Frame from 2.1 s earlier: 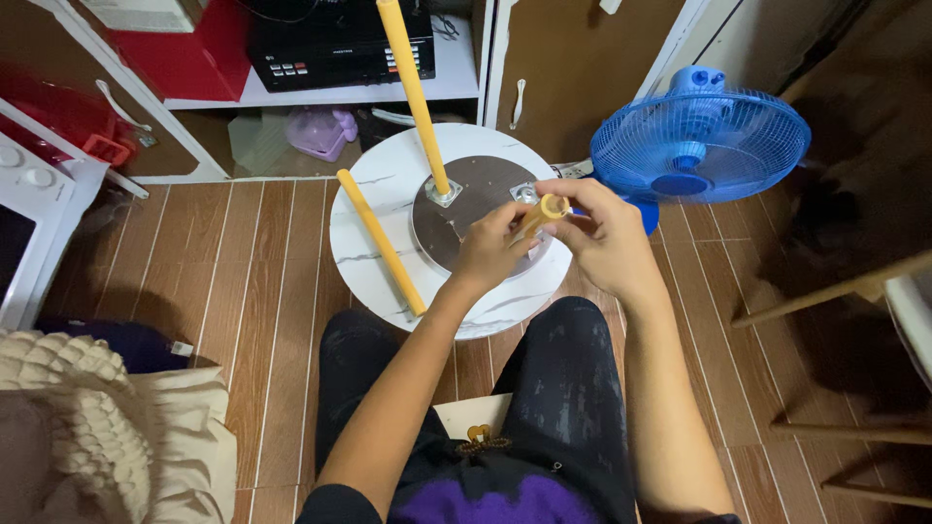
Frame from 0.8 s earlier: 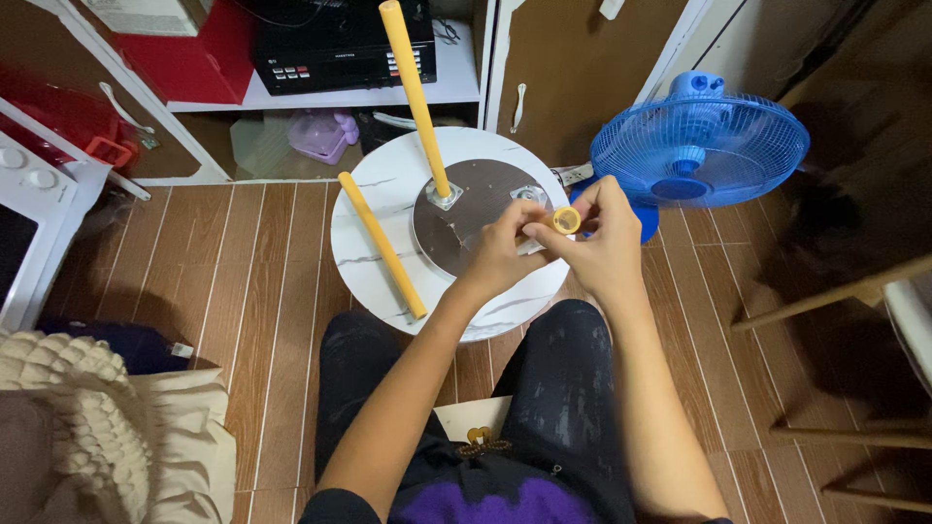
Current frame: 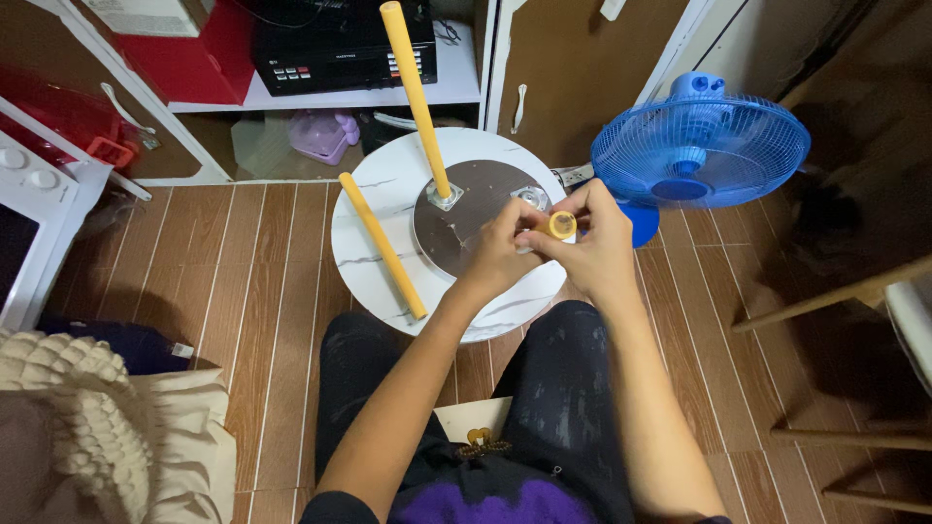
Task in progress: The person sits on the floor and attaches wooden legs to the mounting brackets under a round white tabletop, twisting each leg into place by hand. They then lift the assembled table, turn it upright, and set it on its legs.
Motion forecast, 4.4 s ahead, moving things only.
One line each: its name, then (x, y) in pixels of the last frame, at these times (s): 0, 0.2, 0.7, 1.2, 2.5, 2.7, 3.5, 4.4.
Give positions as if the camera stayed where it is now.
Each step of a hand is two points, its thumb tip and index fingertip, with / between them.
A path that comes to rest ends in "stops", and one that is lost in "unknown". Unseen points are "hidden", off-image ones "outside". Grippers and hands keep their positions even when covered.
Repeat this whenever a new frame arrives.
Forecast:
yellow wooden table leg: (539, 236) (534, 233) (534, 231) (536, 229) (523, 231) (523, 245) (526, 234) (511, 227)
left hand: (552, 250)/(536, 222) (546, 243)/(534, 216) (547, 243)/(537, 215) (549, 238)/(528, 213) (531, 246)/(516, 218) (529, 260)/(511, 235) (532, 250)/(519, 220) (519, 234)/(515, 212)
right hand: (521, 238)/(565, 215) (529, 247)/(552, 203) (537, 237)/(544, 201) (528, 231)/(559, 209) (523, 241)/(525, 206) (524, 265)/(523, 233) (529, 247)/(526, 213) (506, 225)/(512, 203)

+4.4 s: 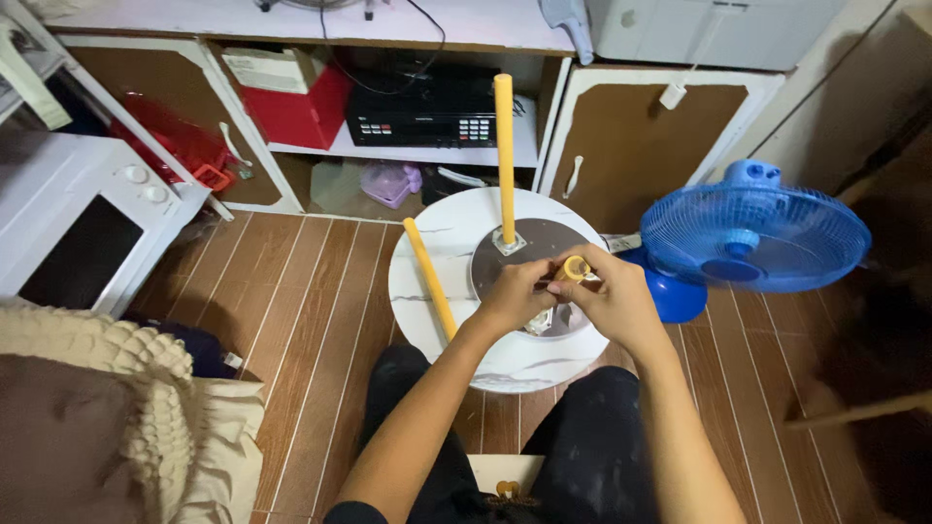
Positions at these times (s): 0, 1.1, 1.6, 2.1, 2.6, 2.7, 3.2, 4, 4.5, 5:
yellow wooden table leg: (559, 287) (520, 280) stops
yellow wooden table leg: (431, 281) (431, 281) (431, 281) (431, 281) (435, 294) (438, 295) (424, 287) (389, 288) (377, 298) (353, 296)
left hand: (562, 294)/(561, 273) (515, 280)/(510, 250) (418, 266)/(413, 261) (430, 291)/(423, 292) (456, 304)/(461, 313) (460, 306)/(461, 316) (443, 302)/(444, 304) (416, 288)/(412, 286) (406, 280)/(409, 283) (390, 272)/(393, 273)
right hand: (553, 284)/(560, 264) (495, 248)/(499, 207) (420, 256)/(425, 238) (448, 298)/(458, 283) (456, 338)/(460, 314) (457, 336)/(473, 310) (454, 316)/(456, 308) (425, 297)/(420, 294) (416, 296)/(411, 295) (400, 287)/(393, 287)

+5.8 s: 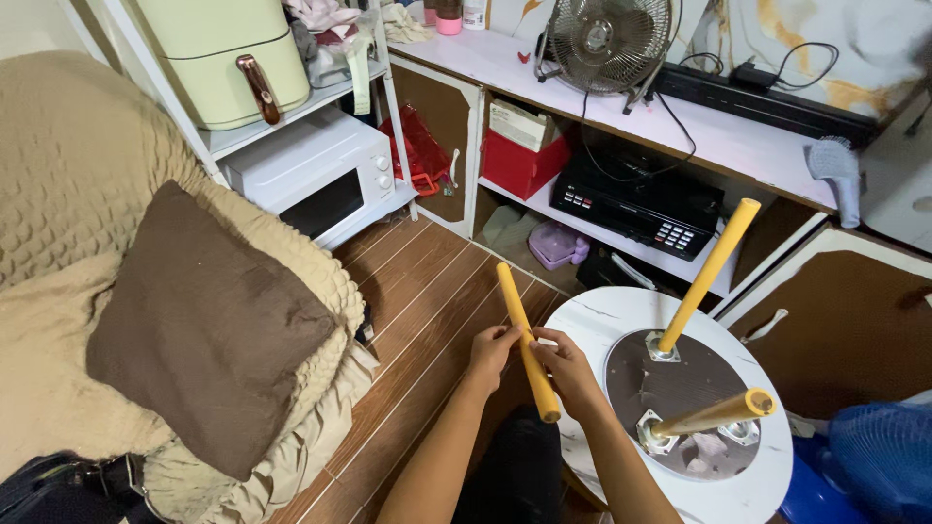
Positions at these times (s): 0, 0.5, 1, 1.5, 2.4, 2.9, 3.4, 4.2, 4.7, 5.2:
yellow wooden table leg: (526, 342) (538, 347) (542, 337) (559, 338) (555, 350) (551, 367) (551, 357) (559, 339) (582, 346) (589, 353)
left hand: (522, 322)/(522, 328) (530, 327)/(533, 333) (539, 329)/(536, 323) (560, 341)/(544, 331) (540, 348)/(547, 335) (545, 378)/(546, 360) (546, 363)/(544, 354) (548, 333)/(535, 321) (557, 345)/(553, 317) (561, 348)/(570, 324)
right hand: (534, 344)/(533, 334) (548, 346)/(540, 338) (544, 362)/(545, 360) (549, 355)/(564, 350) (560, 373)/(567, 348) (568, 385)/(579, 358) (567, 371)/(572, 343) (569, 356)/(581, 336) (589, 361)/(601, 348) (593, 367)/(607, 358)

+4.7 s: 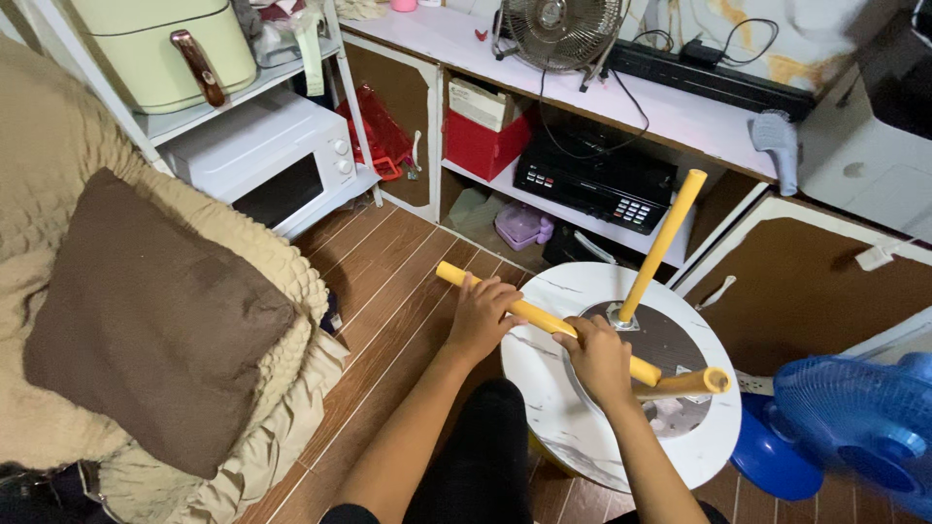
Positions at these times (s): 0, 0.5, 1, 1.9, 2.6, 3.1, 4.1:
yellow wooden table leg: (548, 322) (556, 328) (568, 335) (557, 332) (552, 368) (550, 370) (548, 351)
left hand: (525, 322)/(519, 296) (529, 325)/(536, 301) (544, 327)/(553, 302) (563, 349)/(544, 305) (557, 390)/(545, 358) (560, 400)/(544, 367) (582, 352)/(577, 326)
right hand: (555, 335)/(566, 322) (559, 341)/(572, 332) (566, 345)/(579, 345) (560, 353)/(554, 351) (551, 395)/(550, 387) (553, 401)/(559, 390) (584, 349)/(595, 335)

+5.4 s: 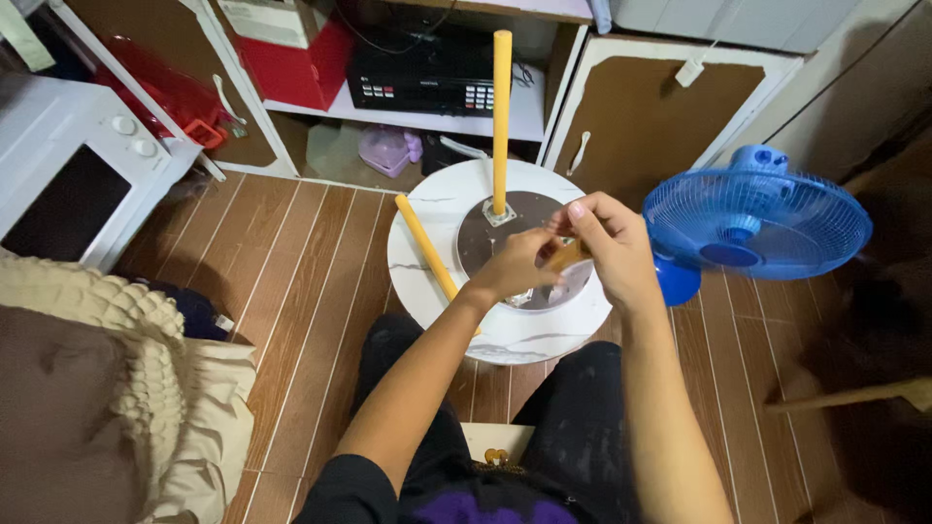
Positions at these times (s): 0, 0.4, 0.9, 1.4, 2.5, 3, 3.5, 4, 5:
yellow wooden table leg: (562, 258) (550, 246) (553, 248) (553, 244) (543, 244) (550, 247) (553, 247) (546, 251) (554, 254)
left hand: (565, 280)/(560, 249) (548, 270)/(554, 243) (572, 275)/(554, 238) (555, 259)/(539, 238) (543, 256)/(535, 237) (559, 259)/(535, 242) (556, 259)/(541, 235) (548, 263)/(530, 240) (541, 270)/(553, 248)
right hand: (574, 207)/(563, 216) (562, 249)/(562, 209) (554, 255)/(563, 221) (537, 248)/(560, 214) (534, 248)/(544, 222) (543, 257)/(547, 228) (546, 254)/(550, 226) (538, 255)/(543, 231) (545, 261)/(552, 229)

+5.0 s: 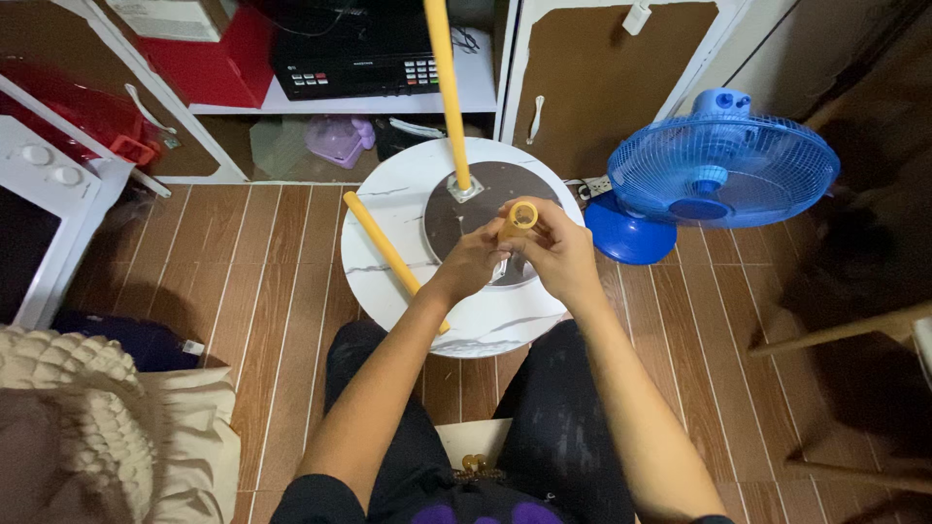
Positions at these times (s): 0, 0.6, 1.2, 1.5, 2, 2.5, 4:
yellow wooden table leg: (511, 237) (515, 240) (525, 239) (519, 240) (517, 220) stops
left hand: (508, 249)/(518, 225) (520, 262)/(509, 238) (520, 265)/(511, 256) (514, 265)/(508, 259) (527, 260)/(516, 237) (527, 242)/(506, 216) (522, 242)/(514, 224)
right hand: (507, 242)/(510, 208) (513, 249)/(509, 213) (506, 216)/(519, 229) (494, 219)/(512, 234) (499, 226)/(505, 205) (509, 228)/(511, 195) (508, 241)/(509, 177)

